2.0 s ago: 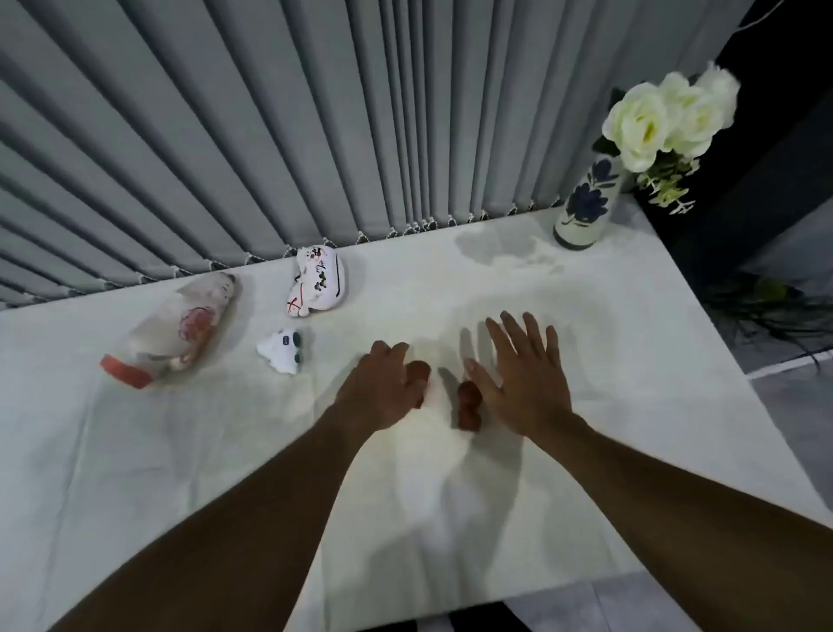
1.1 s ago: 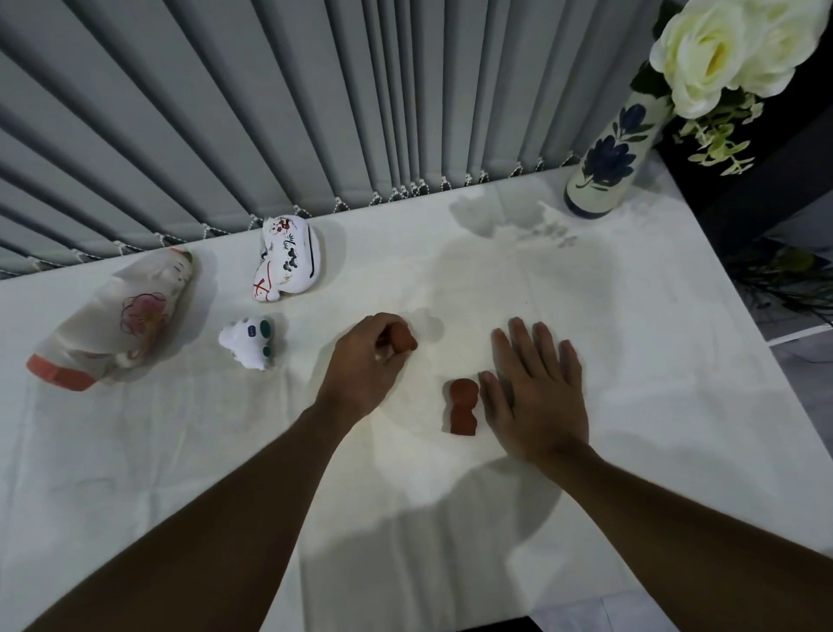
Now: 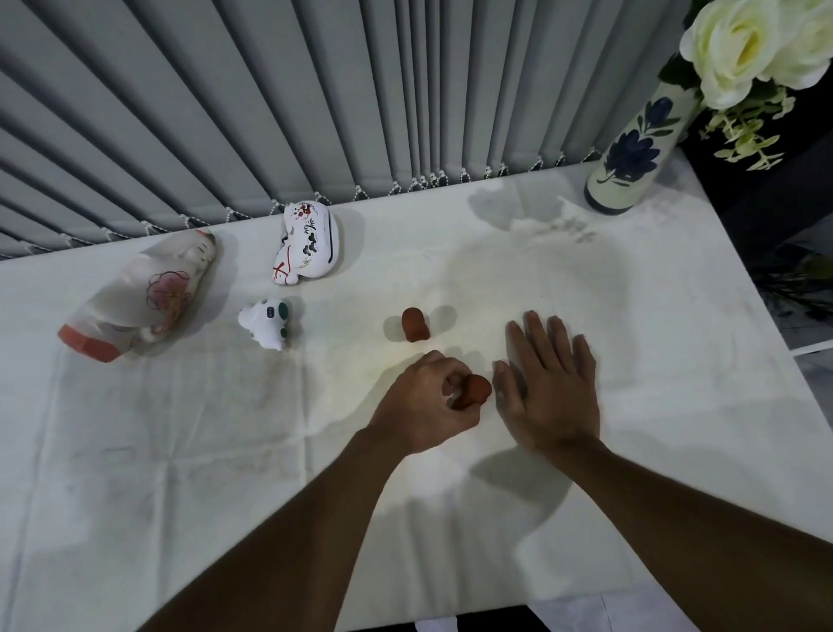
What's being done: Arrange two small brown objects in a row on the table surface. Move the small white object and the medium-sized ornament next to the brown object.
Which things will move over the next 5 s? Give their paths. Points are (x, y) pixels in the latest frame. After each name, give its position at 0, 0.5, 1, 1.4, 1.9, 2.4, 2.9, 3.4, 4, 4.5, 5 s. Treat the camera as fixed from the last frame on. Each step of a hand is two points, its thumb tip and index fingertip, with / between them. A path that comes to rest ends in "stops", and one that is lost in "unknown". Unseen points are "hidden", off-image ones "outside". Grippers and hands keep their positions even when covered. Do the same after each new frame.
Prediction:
small brown clay figurine: (472, 391) (371, 352) (385, 333) stops
small white animal figurine: (265, 323) (265, 323) (265, 323) (265, 323) (265, 323) (271, 318) (277, 321) (256, 324) (227, 328) stops
medium white painted animal ornament: (307, 242) (307, 242) (307, 242) (307, 242) (307, 242) (307, 242) (307, 242) (307, 242) (310, 235) (325, 258) (340, 289)
left hand: (481, 405)/(471, 384) (372, 367)/(363, 328) (381, 347)/(377, 312) (379, 350)/(383, 317) (366, 360)/(362, 308) (286, 333)/(254, 304) (296, 320)/(252, 294) (314, 312)/(267, 285) (331, 256)/(270, 239) (342, 299)/(292, 233) (344, 335)/(332, 261)
right hand: (505, 364)/(516, 323) (504, 365)/(516, 326) (505, 365)/(517, 328) (496, 368)/(516, 325) (468, 356)/(517, 315) stops

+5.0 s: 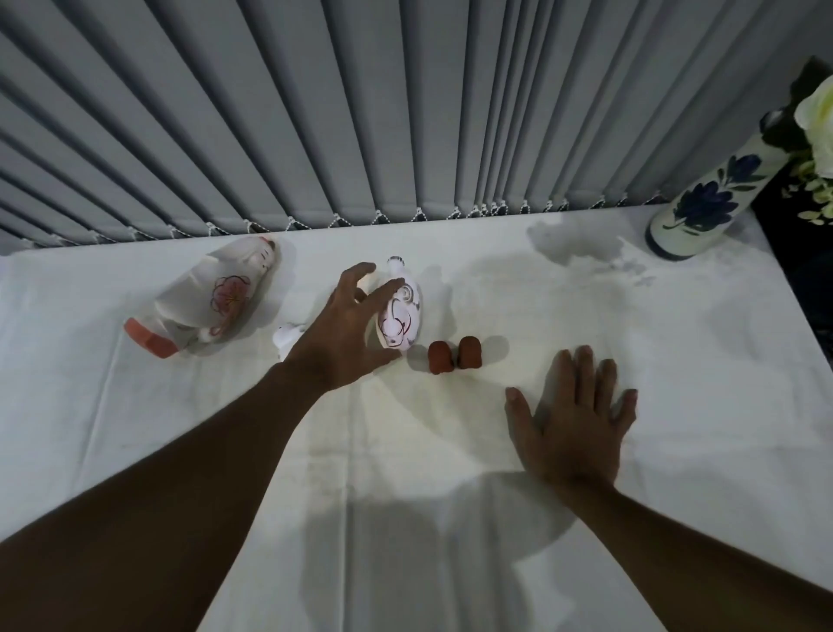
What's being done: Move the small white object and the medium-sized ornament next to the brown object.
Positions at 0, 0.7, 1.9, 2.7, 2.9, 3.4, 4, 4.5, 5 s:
small white animal figurine: (288, 340) (288, 340) (338, 348) (334, 360) (340, 370) (340, 360) (348, 348) stops
medium white painted animal ornament: (397, 309) (394, 327) stops
large white doll ornament with pink flower: (206, 297) (206, 297) (206, 297) (206, 297) (206, 297) (206, 297) (206, 297) (206, 297) (224, 275)
left hand: (399, 356)/(394, 282) (400, 371)/(394, 302) (339, 361)/(342, 328) (340, 376)/(337, 350) (353, 387)/(342, 360) (356, 374)/(350, 344) (360, 376)/(357, 326) (322, 378)/(321, 308) (241, 304)/(195, 269)
right hand: (518, 391)/(569, 355) (518, 391)/(570, 354) (504, 377)/(570, 356) (504, 378)/(571, 358) (503, 378)/(570, 358) (504, 377)/(572, 357) (504, 377)/(571, 355) (491, 377)/(554, 359) (488, 375)/(556, 358)

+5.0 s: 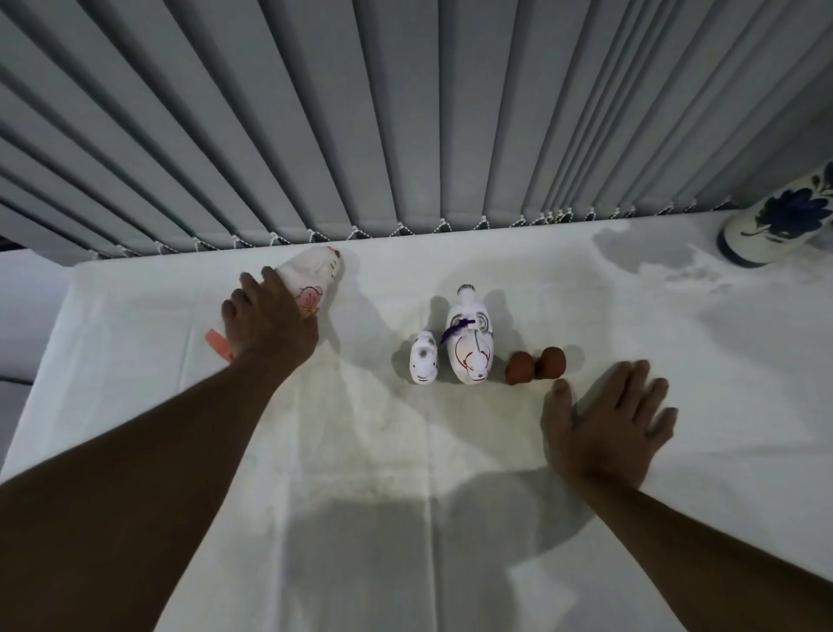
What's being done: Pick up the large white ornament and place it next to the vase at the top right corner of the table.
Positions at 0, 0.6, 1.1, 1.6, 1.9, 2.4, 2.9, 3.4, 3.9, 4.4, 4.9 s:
large white doll ornament with pink flower: (299, 287) (341, 268) (338, 293) (349, 322) (349, 322) (349, 326) (350, 318) (418, 175) (671, 148) (733, 180) (739, 167)
left hand: (314, 315)/(269, 281) (358, 318)/(308, 265) (378, 344)/(324, 289) (389, 364)/(342, 309) (390, 365)/(344, 306) (386, 378)/(332, 301) (383, 369)/(346, 312) (468, 243)/(398, 175) (695, 223)/(642, 160) (766, 237)/(700, 189) (758, 227)/(707, 183)
right hand: (565, 386)/(634, 369) (565, 386)/(635, 371) (565, 385)/(633, 372) (564, 385)/(633, 370) (565, 385)/(633, 372) (565, 386)/(633, 370) (563, 386)/(632, 369) (583, 400)/(628, 365) (650, 393)/(683, 356) stops

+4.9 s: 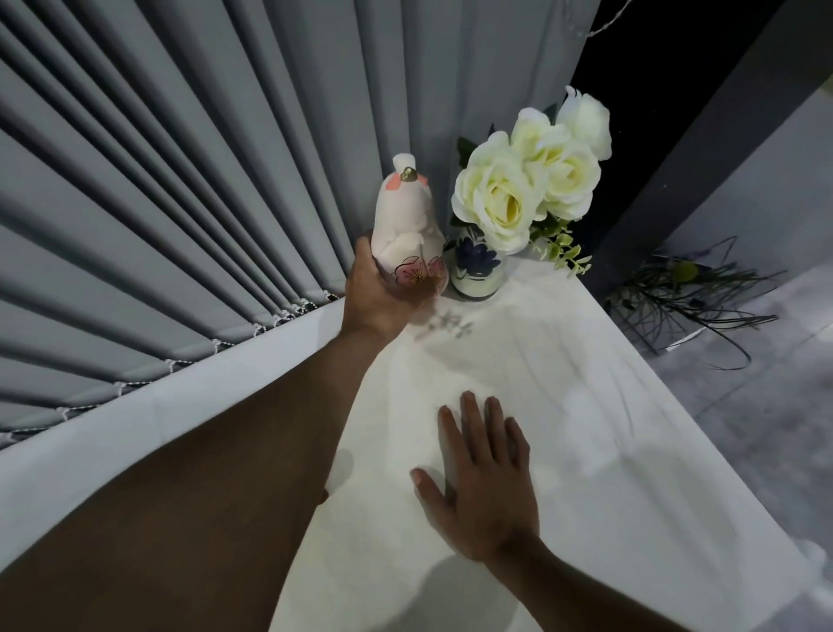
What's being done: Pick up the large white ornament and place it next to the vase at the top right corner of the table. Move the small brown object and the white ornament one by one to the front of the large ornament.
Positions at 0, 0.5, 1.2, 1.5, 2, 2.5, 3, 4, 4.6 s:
small brown clay figurine: (308, 492) (308, 492) (336, 479) (358, 436) (410, 343) (426, 324) (439, 318) stops
small brown clay figurine: (273, 514) (273, 514) hidden hidden hidden hidden hidden hidden (376, 400)
left hand: (443, 284)/(393, 251) (395, 351)/(356, 310) (326, 483)/(329, 472) (348, 442)/(349, 428) (405, 364)/(415, 341) (433, 342)/(433, 325) (447, 334)/(440, 317) (253, 540)/(266, 522) (368, 405)/(361, 392)
right hand: (423, 469)/(450, 410) (423, 468)/(451, 409) (416, 473)/(445, 410) (443, 456)/(473, 396) stops

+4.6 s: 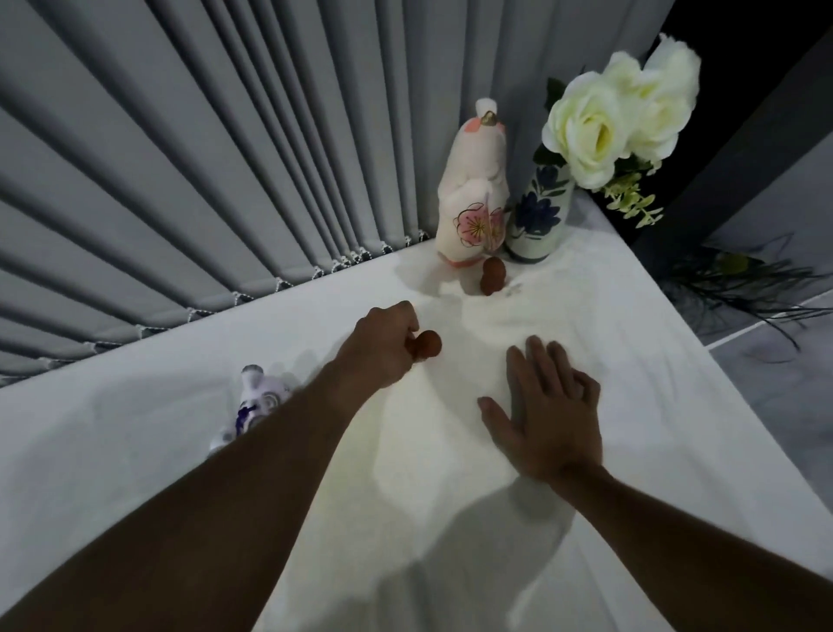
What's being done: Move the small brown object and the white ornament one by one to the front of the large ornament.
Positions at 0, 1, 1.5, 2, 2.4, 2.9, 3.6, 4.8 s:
small brown clay figurine: (426, 345) (469, 289) stops
medium white painted animal ornament: (260, 399) (260, 399) (260, 399) (260, 399) (260, 399) (272, 429) (466, 323) (462, 328)
left hand: (420, 347)/(413, 335) (470, 301)/(478, 290) (386, 376)/(381, 351) (312, 441)/(326, 410) (308, 399)/(281, 355) (303, 406)/(249, 372) (471, 353)/(458, 303) (484, 323)/(440, 295)

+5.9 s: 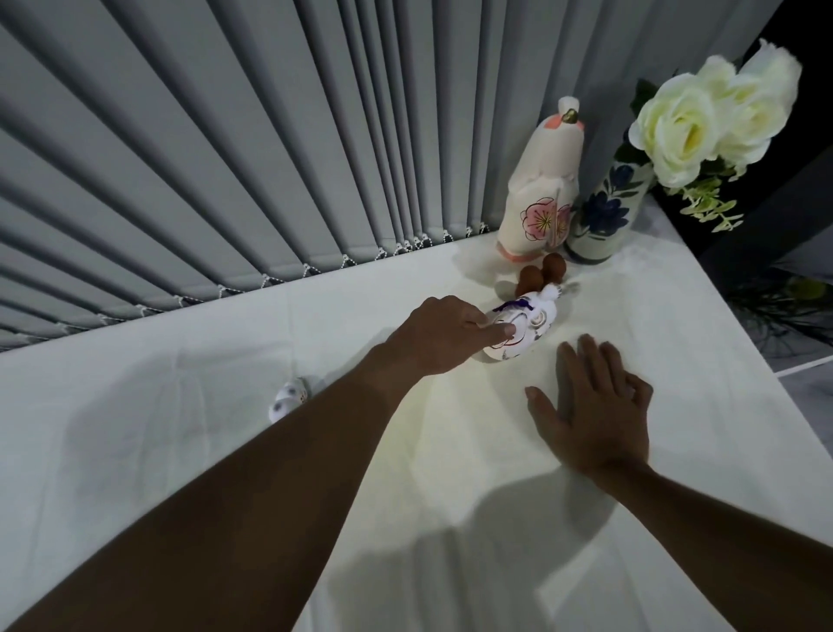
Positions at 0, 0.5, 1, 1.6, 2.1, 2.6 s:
small white animal figurine: (288, 399) (357, 357) (430, 312) (471, 292) (486, 293) (482, 292)
left hand: (511, 321)/(480, 345) (319, 416)/(303, 383) (447, 333)/(430, 309) (482, 318)/(475, 291) (494, 312)/(478, 289) (499, 305)/(475, 282)

